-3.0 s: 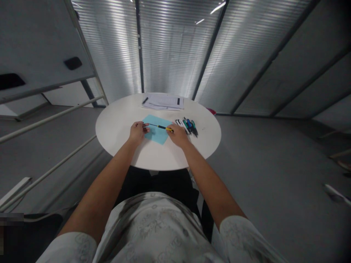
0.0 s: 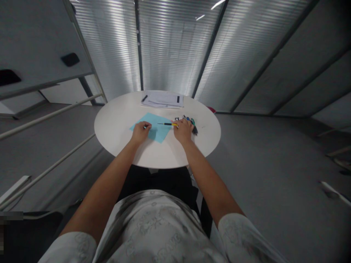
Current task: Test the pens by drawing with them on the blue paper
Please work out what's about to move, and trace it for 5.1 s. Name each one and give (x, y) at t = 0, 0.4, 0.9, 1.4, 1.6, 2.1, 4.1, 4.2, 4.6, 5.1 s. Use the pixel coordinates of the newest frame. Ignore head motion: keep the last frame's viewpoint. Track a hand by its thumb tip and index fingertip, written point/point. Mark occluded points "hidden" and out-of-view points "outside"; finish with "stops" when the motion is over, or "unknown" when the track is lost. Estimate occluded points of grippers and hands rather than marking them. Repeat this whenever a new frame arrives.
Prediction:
thin pen ink refill: (161, 123) (157, 126) stops
right hand: (176, 126)/(173, 124) (177, 126)/(173, 122) (177, 125)/(175, 120) (169, 127)/(168, 124) (169, 124)/(168, 122) (175, 118)/(173, 122) (173, 128)/(168, 126) (172, 129)/(167, 126) stops

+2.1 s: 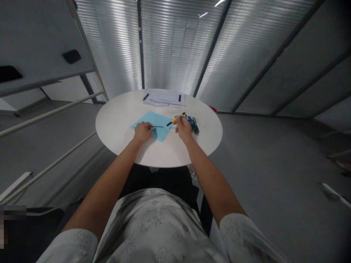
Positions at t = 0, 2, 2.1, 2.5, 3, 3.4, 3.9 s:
yellow and black pen: (174, 121) (170, 125) (170, 125) (168, 125) (169, 126) (168, 123) (167, 126)
right hand: (177, 117)/(175, 121) (174, 127)/(170, 125) (173, 128)/(168, 125) (170, 130)/(167, 129) (171, 130)/(168, 127) (172, 127)/(170, 123) (171, 129)/(167, 126)

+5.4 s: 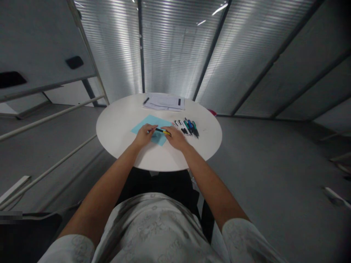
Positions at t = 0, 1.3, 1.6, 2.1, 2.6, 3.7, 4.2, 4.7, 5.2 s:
thin pen ink refill: hidden (157, 130) (158, 130) (158, 130) (157, 130) (155, 122) (146, 121) stops
left hand: (155, 129)/(158, 127) (158, 138)/(158, 138) (154, 131)/(156, 131) (151, 128)/(153, 128) (141, 127)/(146, 125) (149, 127)/(150, 129) (150, 123)/(151, 126) (149, 122)/(150, 125) (151, 124)/(152, 127)
right hand: (166, 134)/(161, 129) (170, 130)/(168, 128) (170, 132)/(167, 130) (170, 132)/(167, 130) (165, 135)/(162, 133) (167, 130)/(162, 127) (160, 130)/(161, 126) stops

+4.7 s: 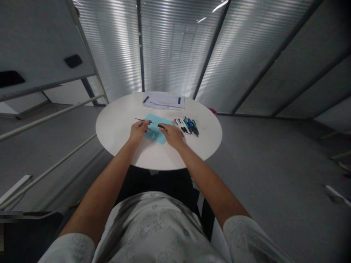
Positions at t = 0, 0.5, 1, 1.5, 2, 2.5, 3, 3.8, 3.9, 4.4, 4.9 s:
thin pen ink refill: (145, 121) (146, 122) (148, 125) (150, 126) (150, 126) (150, 126) (150, 127) (151, 127) (151, 127) (153, 128) (154, 130)
left hand: (148, 121)/(150, 124) (151, 123)/(152, 126) (153, 126)/(154, 124) (153, 125)/(153, 125) (153, 126)/(154, 126) (153, 126)/(153, 126) (152, 126)/(152, 126) (152, 125)/(152, 125) (153, 126)/(153, 125) (153, 127)/(154, 127) (157, 129)/(154, 129)

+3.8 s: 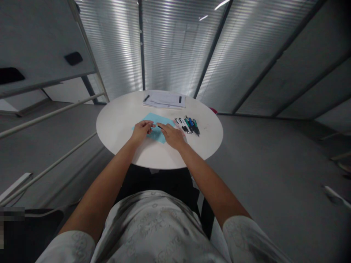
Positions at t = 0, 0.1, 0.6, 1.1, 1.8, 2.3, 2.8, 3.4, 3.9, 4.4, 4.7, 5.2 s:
yellow and black pen: (164, 129) (164, 129) (164, 130) (164, 131) (171, 124) (172, 124) (168, 128) (166, 129) stops
thin pen ink refill: (151, 126) (152, 126) (153, 127) (155, 129) (168, 117) (168, 116) (160, 124) (158, 126) hidden hidden hidden hidden
left hand: (153, 124)/(153, 124) (153, 124)/(154, 124) (154, 126)/(155, 126) (157, 128)/(155, 127) (150, 130)/(151, 124) (150, 131)/(152, 129) unknown
right hand: (163, 130)/(158, 123) (163, 131)/(157, 124) (163, 132)/(157, 125) (162, 133)/(158, 126) (168, 124)/(166, 122) (168, 123)/(167, 124) (164, 128)/(164, 127) (163, 129)/(160, 125) (163, 129)/(159, 125) (162, 131)/(160, 127) stops

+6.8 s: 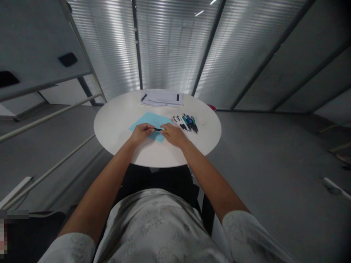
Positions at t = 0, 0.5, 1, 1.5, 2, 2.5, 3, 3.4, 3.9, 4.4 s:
yellow and black pen: (163, 130) (164, 131) (163, 129) (163, 127) (163, 126) (165, 124) (176, 122) (178, 121) (178, 125) hidden
left hand: (155, 130)/(154, 129) (155, 130)/(154, 129) (154, 129)/(153, 128) (153, 127)/(152, 127) (153, 127)/(151, 129) (157, 133)/(155, 132) (153, 132)/(155, 129) (148, 130)/(152, 128) stops
right hand: (163, 131)/(161, 129) (163, 131)/(162, 129) (164, 128)/(165, 132) (167, 124)/(169, 121) (169, 120)/(170, 123) (179, 113)/(169, 120) (189, 113)/(178, 122) (189, 111)/(180, 122) (183, 110)/(177, 122) unknown

